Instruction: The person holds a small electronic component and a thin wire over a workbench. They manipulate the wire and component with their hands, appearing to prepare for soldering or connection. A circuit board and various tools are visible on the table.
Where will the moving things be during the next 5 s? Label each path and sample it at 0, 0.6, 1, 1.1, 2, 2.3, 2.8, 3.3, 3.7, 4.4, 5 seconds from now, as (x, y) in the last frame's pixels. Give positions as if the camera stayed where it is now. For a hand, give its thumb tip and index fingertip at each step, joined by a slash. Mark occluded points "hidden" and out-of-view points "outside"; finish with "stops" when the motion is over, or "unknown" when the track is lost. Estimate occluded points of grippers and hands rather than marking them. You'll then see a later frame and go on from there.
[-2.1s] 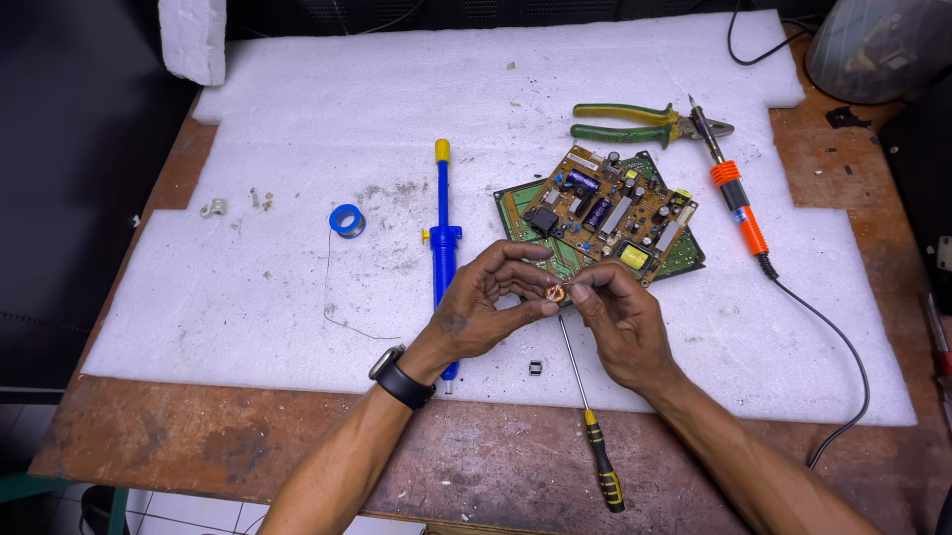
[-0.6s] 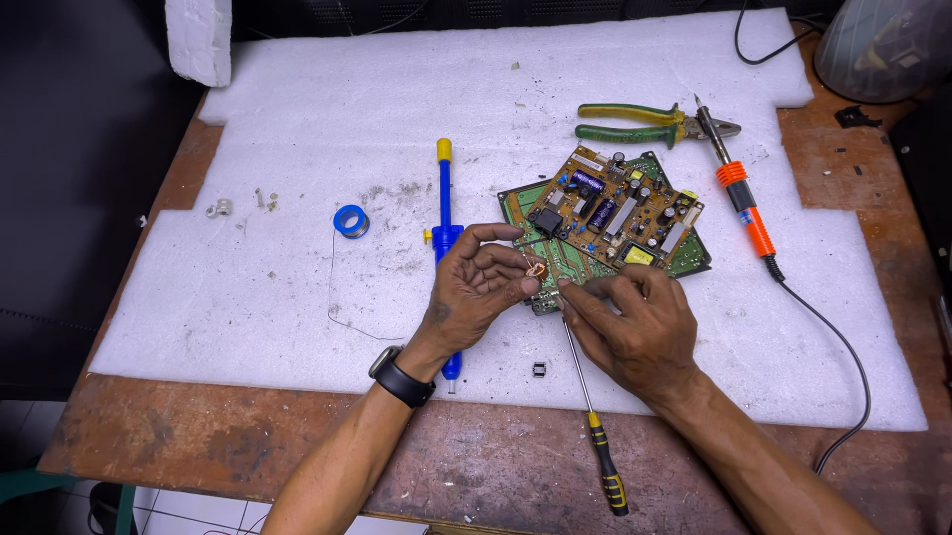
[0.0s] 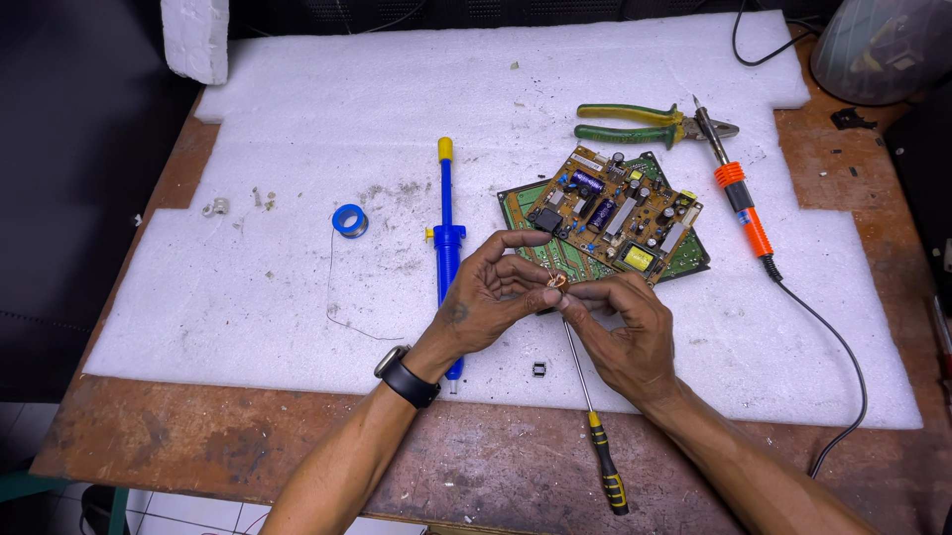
small copper wire coil: (556, 281) (562, 296) (571, 309) (560, 300) (535, 269) (532, 264) (541, 271) (557, 288) (555, 289) (561, 293) (500, 236)
left hand: (559, 300)/(544, 237) (559, 310)/(546, 229) (565, 321)/(567, 253) (555, 314)/(556, 250) (531, 281)/(517, 230) (529, 278)/(513, 232) (542, 285)/(516, 228) (557, 306)/(537, 233) (558, 306)/(540, 232) (561, 306)/(545, 237) (493, 244)/(482, 203)
right hand: (563, 299)/(566, 289) (606, 295)/(589, 308) (629, 321)/(626, 333) (596, 336)/(609, 339) (628, 286)/(615, 311) (596, 288)/(591, 281) (564, 302)/(560, 297) (569, 306)/(572, 260) (578, 286)/(572, 282) (580, 322)/(582, 308) (664, 283)/(651, 309)

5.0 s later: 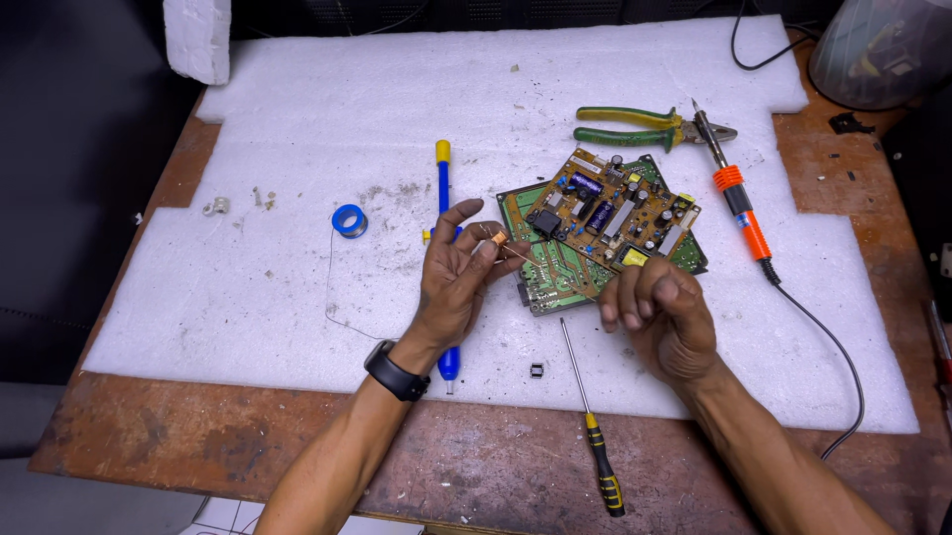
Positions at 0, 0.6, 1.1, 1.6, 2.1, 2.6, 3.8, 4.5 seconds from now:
small copper wire coil: (498, 238) (504, 249) (559, 302) (554, 289) (554, 291) (558, 296) (565, 299) (555, 304)
left hand: (492, 246)/(481, 204) (502, 260)/(484, 208) (560, 311)/(555, 270) (559, 305)/(552, 276) (562, 305)/(557, 282) (563, 307)/(563, 289) (563, 309)/(565, 278) (558, 316)/(560, 295)
right hand: (660, 286)/(648, 311) (614, 274)/(608, 263) (560, 314)/(561, 285) (569, 308)/(582, 274) (585, 292)/(586, 278) (585, 288)/(579, 283) (585, 292)/(574, 292) (576, 308)/(576, 301)

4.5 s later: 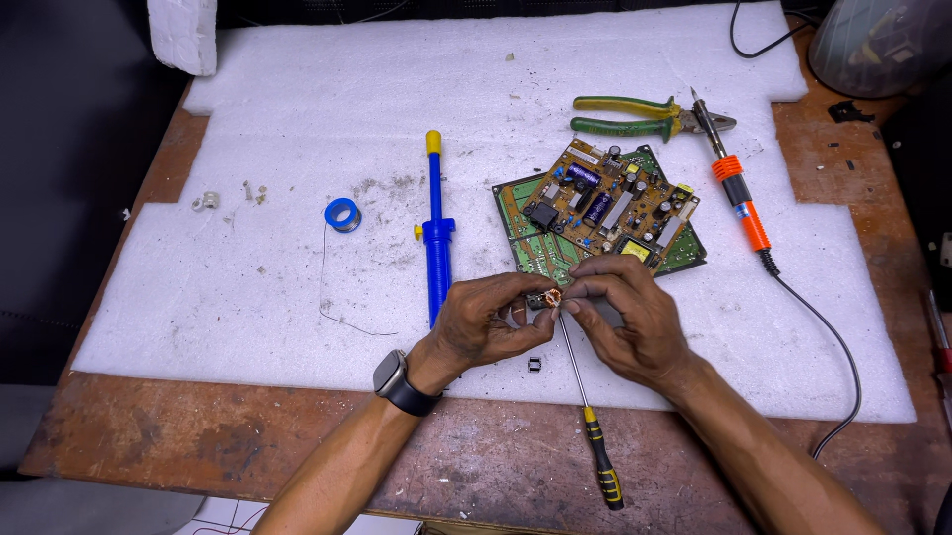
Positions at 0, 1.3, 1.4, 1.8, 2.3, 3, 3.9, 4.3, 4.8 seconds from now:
small copper wire coil: (552, 297) (550, 301) (552, 299) (557, 297) (555, 292) (539, 284) (545, 281) (494, 230) (523, 259)
black and yellow screwdriver: (589, 413) (589, 413) (589, 413) (589, 413) (589, 413) (589, 413) (589, 413) (589, 413) (646, 375)
left hand: (554, 310)/(557, 288) (552, 309)/(558, 287) (551, 308)/(557, 286) (554, 306)/(574, 283) (553, 302)/(567, 275) (540, 294)/(552, 267) (543, 290)/(546, 258) (492, 244)/(493, 214) (524, 275)/(532, 240)
right hand: (573, 301)/(573, 294) (572, 297)/(571, 292) (569, 299)/(570, 290) (579, 300)/(576, 291) (585, 304)/(570, 309) (573, 297)/(587, 289) (557, 294)/(550, 280) (579, 298)/(582, 295) (600, 304)/(563, 282)

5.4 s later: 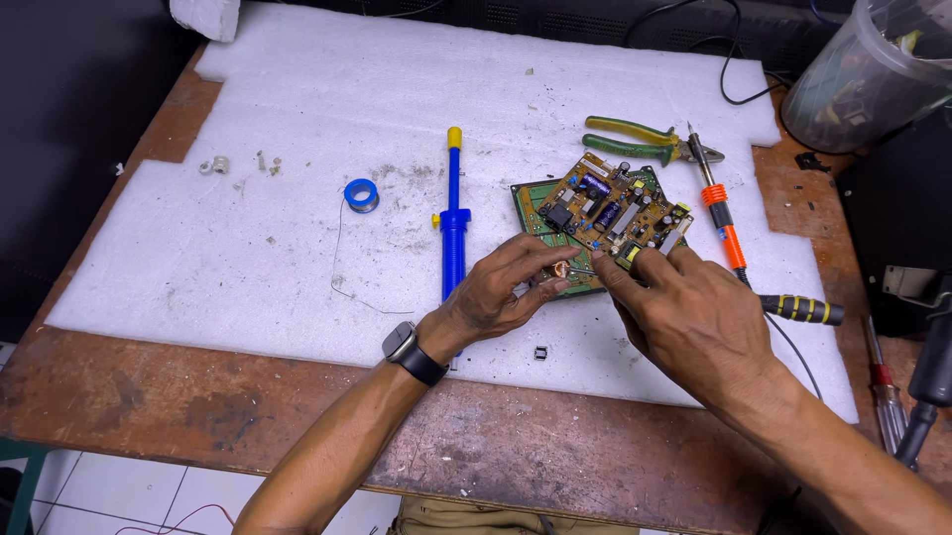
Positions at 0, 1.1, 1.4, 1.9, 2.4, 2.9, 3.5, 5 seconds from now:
small copper wire coil: (561, 269) (532, 228) (540, 231) (554, 246) (556, 249) (565, 253) (561, 255) (548, 242)
black and yellow screwdriver: (751, 303) (620, 325) stops
left hand: (569, 280)/(583, 246) (538, 234)/(539, 210) (547, 243)/(543, 210) (555, 257)/(552, 229) (553, 257)/(555, 239) (562, 262)/(564, 246) (560, 262)/(557, 250) (550, 252)/(548, 231)
right hand: (623, 290)/(601, 262) (583, 317)/(562, 289) (560, 262)/(569, 228) (568, 260)/(569, 254) (575, 265)/(568, 266) (578, 265)/(568, 267) (568, 269)/(582, 245) (630, 250)/(591, 247)

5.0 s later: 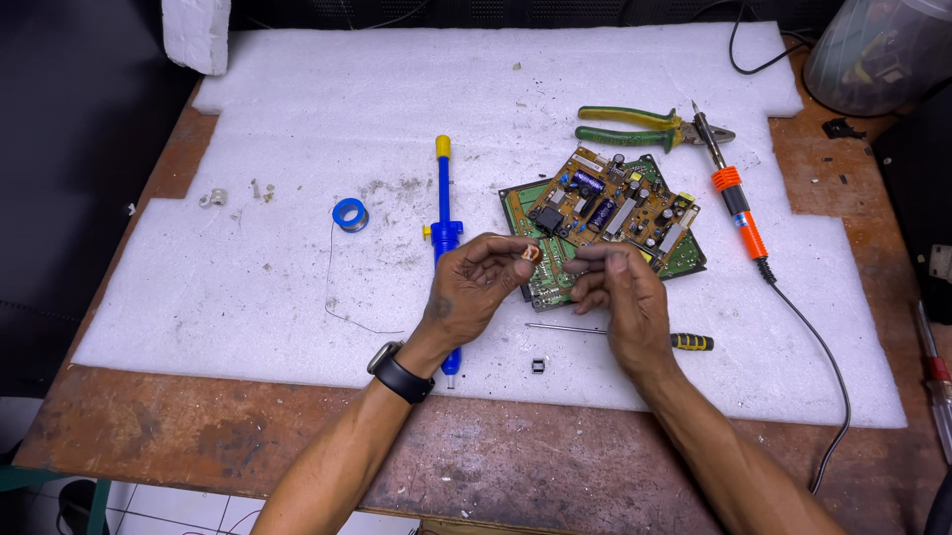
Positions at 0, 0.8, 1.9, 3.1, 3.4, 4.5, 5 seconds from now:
small copper wire coil: (531, 254) (544, 264) (545, 259) (548, 270) (553, 267) (546, 272) (553, 278)
left hand: (533, 265)/(531, 242) (543, 274)/(542, 253) (536, 256)/(550, 243) (536, 258)/(550, 275) (542, 272)/(550, 262) (560, 291)/(537, 243) (560, 296)/(548, 258)
right hand: (618, 257)/(580, 255) (546, 291)/(544, 284) (561, 275)/(559, 265) (567, 272)/(569, 266) (579, 274)/(575, 264) (571, 277)/(570, 262) (570, 276)/(568, 268)

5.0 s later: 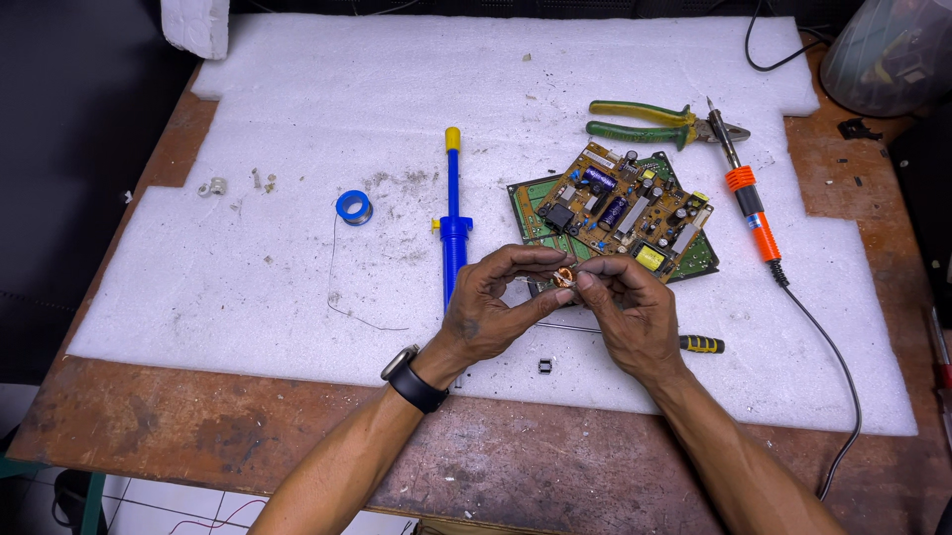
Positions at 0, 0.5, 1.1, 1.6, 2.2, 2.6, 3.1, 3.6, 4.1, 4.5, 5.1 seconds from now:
small copper wire coil: (564, 276) (563, 276) (562, 279) (569, 283) (598, 269) (620, 252) (606, 239) (587, 228) (591, 237) (604, 246) (608, 250)
left hand: (572, 296)/(561, 256) (567, 294)/(554, 231) (559, 290)/(552, 222) (561, 297)/(536, 207) (602, 283)/(611, 253) (629, 262)/(640, 233) (605, 247)/(614, 222) (586, 239)/(593, 216) (588, 244)/(596, 225) (599, 254)/(605, 233) (602, 260)/(606, 233)
right hand: (581, 275)/(578, 267) (573, 286)/(567, 283) (563, 291)/(568, 259) (591, 281)/(578, 272) (613, 267)/(613, 260) (650, 245)/(640, 239) (665, 255)/(650, 247) (631, 254)/(704, 194) (623, 263)/(616, 253) (622, 262)/(615, 256) (632, 254)/(619, 240)

